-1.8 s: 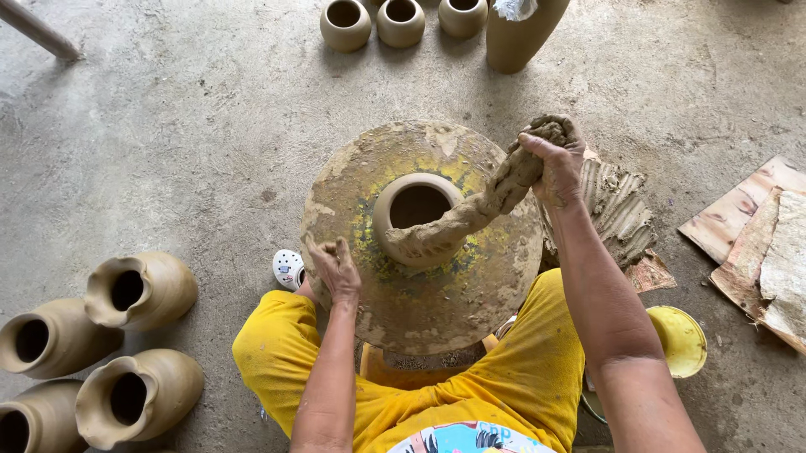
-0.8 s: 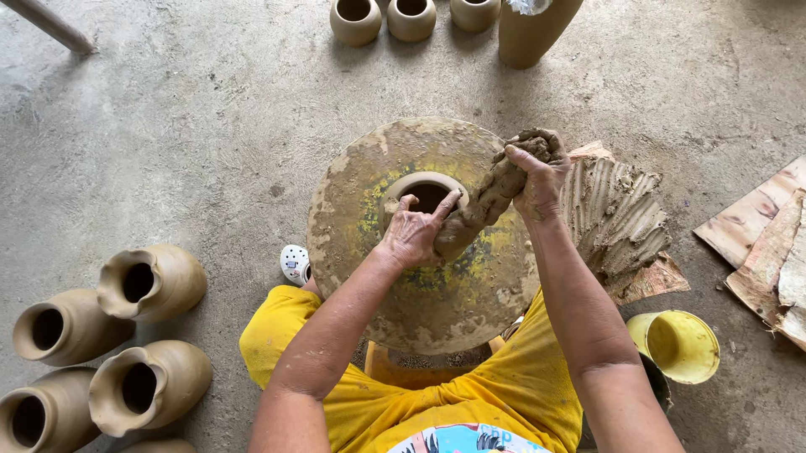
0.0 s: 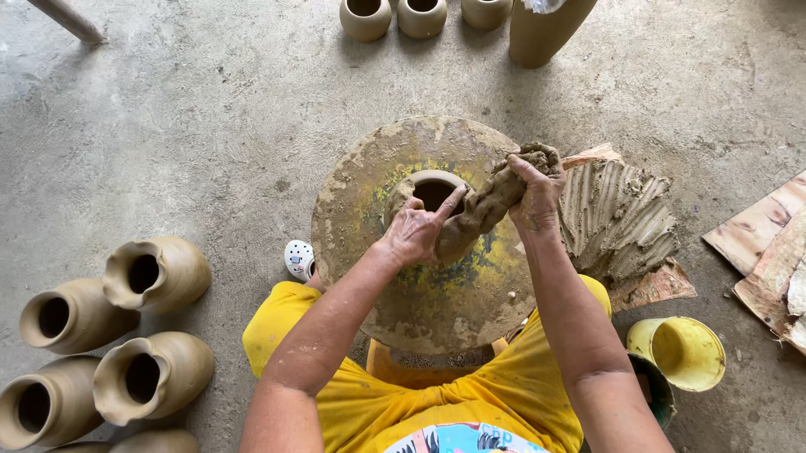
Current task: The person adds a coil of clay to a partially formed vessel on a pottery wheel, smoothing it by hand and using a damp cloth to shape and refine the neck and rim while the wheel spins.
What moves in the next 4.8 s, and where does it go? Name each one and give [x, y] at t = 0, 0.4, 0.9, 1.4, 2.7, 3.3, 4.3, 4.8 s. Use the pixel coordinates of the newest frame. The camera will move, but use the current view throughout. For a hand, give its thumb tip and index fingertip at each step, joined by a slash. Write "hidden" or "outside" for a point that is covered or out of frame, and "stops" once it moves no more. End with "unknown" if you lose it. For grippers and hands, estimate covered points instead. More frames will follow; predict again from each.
thick clay coil: [497, 199] [497, 199] [499, 198] [500, 196] [496, 192] [495, 201] [483, 212] [480, 213]
left hand: [435, 259]/[461, 185] [437, 265]/[459, 185] [442, 258]/[457, 179] [449, 258]/[457, 179] [296, 293]/[294, 278] [376, 218]/[354, 203] [438, 255]/[455, 184] [439, 257]/[460, 184]
right hand: [516, 158]/[531, 151] [516, 162]/[541, 163] [517, 165]/[536, 171] [515, 163]/[519, 161] [513, 156]/[527, 155] [509, 179]/[529, 166] [494, 186]/[508, 181] [486, 192]/[497, 185]

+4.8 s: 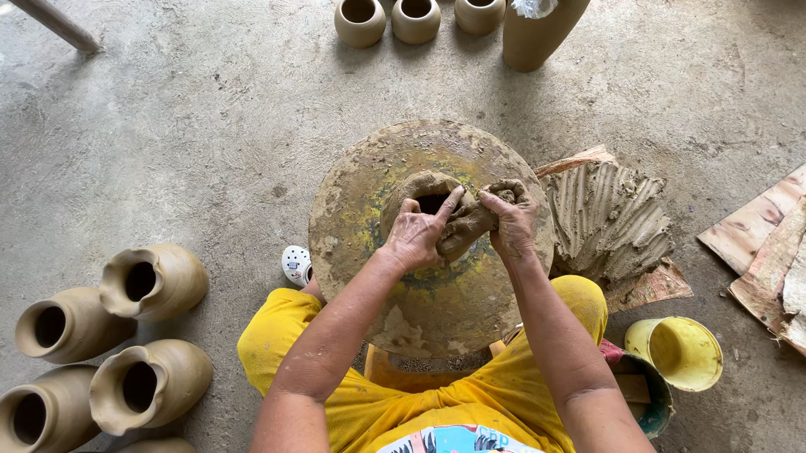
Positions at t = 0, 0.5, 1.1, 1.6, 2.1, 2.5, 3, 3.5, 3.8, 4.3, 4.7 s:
thick clay coil: [480, 214] [478, 212] [479, 204] [479, 202] [471, 205] [468, 208] [558, 173] [688, 175] hidden hidden hidden
left hand: [439, 258]/[459, 185] [446, 260]/[452, 182] [464, 246]/[453, 178] [460, 236]/[452, 172] [457, 246]/[440, 180] [455, 241]/[440, 177] [441, 227]/[436, 170] [438, 237]/[438, 173] [436, 234]/[443, 170] [443, 229]/[450, 165] [455, 257]/[450, 173]
right hand: [485, 193]/[496, 186] [480, 193]/[492, 186] [477, 184]/[488, 181] [473, 182]/[483, 183] [497, 215]/[461, 191] [473, 214]/[463, 200] [552, 154]/[559, 149] [687, 187]/[682, 170] [506, 214]/[526, 194] [488, 233]/[516, 212] [495, 235]/[523, 220]

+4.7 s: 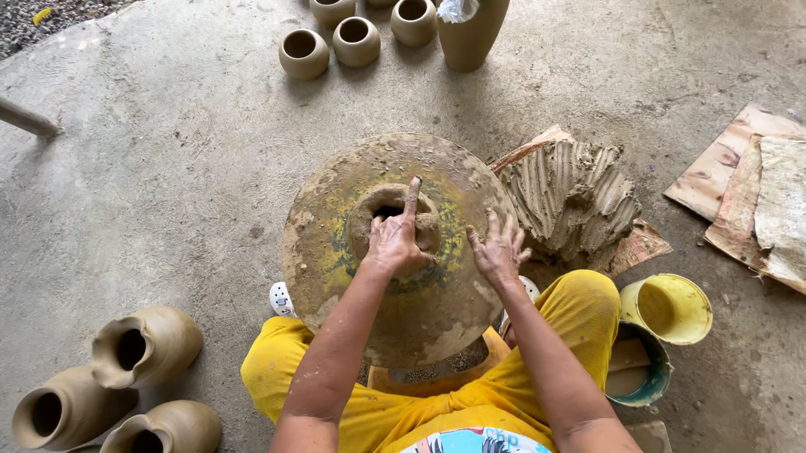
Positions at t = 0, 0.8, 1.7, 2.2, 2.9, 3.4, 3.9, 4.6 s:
left hand: [432, 258]/[409, 179] [417, 256]/[417, 195] [442, 271]/[416, 196] [429, 261]/[410, 189] [440, 260]/[409, 188] [432, 254]/[413, 185] [439, 258]/[409, 185] [417, 209]/[390, 177]
right hand: [469, 228]/[495, 209] [478, 201]/[502, 186] [464, 237]/[493, 215] [477, 224]/[512, 203] [473, 217]/[510, 198] [480, 213]/[518, 193] [467, 226]/[502, 207] [473, 219]/[498, 194]

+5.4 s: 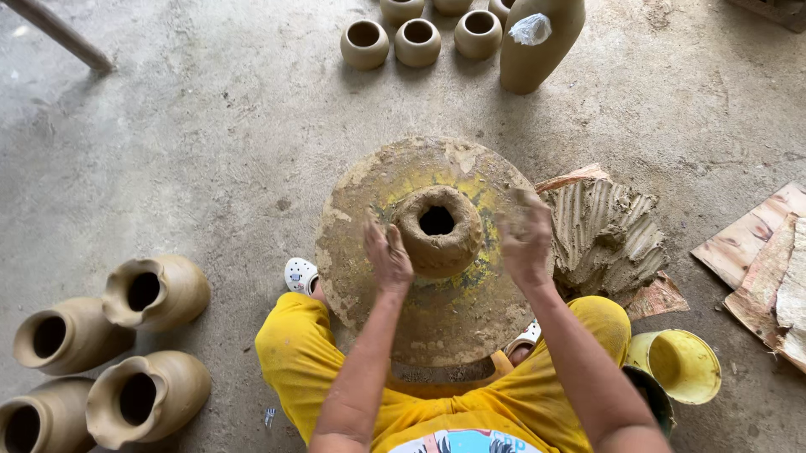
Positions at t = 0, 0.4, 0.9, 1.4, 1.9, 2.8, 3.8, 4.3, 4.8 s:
left hand: [395, 223]/[371, 201] [404, 246]/[387, 235] [412, 216]/[383, 185] [441, 207]/[471, 173] [440, 200]/[457, 161] [438, 197]/[464, 169] [431, 200]/[451, 154] [435, 182]/[460, 156] [433, 190]/[463, 155]
right hand: [494, 218]/[515, 198] [405, 241]/[410, 235] [517, 219]/[522, 198] [510, 263]/[502, 240] [499, 293]/[495, 269] [496, 281]/[488, 271] [471, 317]/[470, 322] [502, 290]/[498, 269] [478, 306]/[477, 315]

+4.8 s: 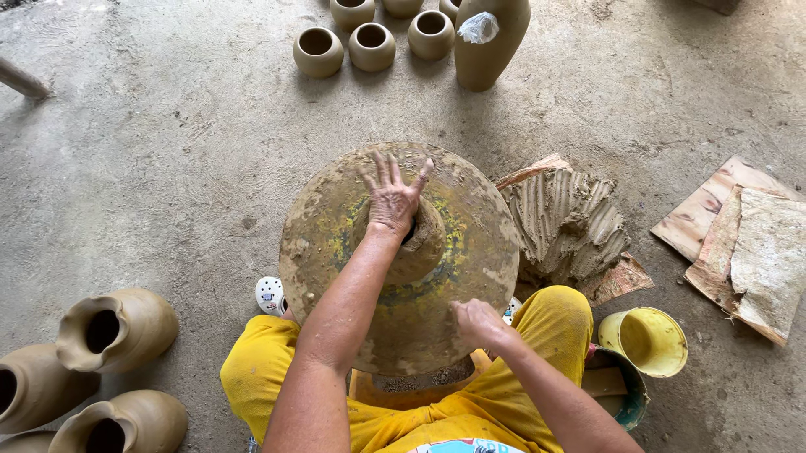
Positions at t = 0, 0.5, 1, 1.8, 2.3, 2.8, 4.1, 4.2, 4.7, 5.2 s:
left hand: [404, 192]/[430, 155] [403, 195]/[427, 161] [399, 194]/[421, 156] [400, 190]/[426, 155] [392, 197]/[410, 161] [398, 207]/[404, 160] [394, 196]/[405, 158] [398, 191]/[407, 147] [388, 190]/[403, 155] [387, 197]/[398, 161]
right hand: [457, 305]/[456, 314] [472, 316]/[451, 292] [457, 316]/[445, 303] [481, 296]/[469, 279] [464, 327]/[451, 304] [469, 320]/[455, 303] [443, 344]/[439, 318] [443, 352]/[435, 323] [448, 347]/[442, 315] [466, 320]/[464, 299]

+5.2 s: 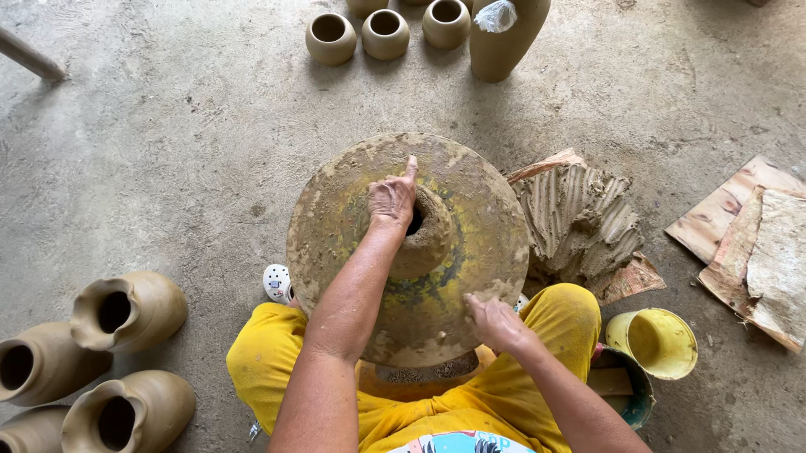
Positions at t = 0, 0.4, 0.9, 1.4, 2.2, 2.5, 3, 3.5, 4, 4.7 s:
left hand: [396, 188]/[407, 152] [404, 209]/[398, 150] [404, 204]/[391, 147] [395, 193]/[403, 142] [405, 212]/[389, 150] [394, 183]/[415, 144] [388, 197]/[399, 153] [423, 241]/[430, 213] [418, 247]/[434, 221] [437, 226]/[441, 193]
right hand: [472, 314]/[470, 294] [443, 341]/[441, 318] [475, 287]/[481, 256] [458, 283]/[479, 254] [436, 359]/[439, 316] [439, 344]/[436, 307] [469, 263]/[502, 245] [476, 249]/[497, 225] [462, 233]/[452, 214] [455, 244]/[449, 221]

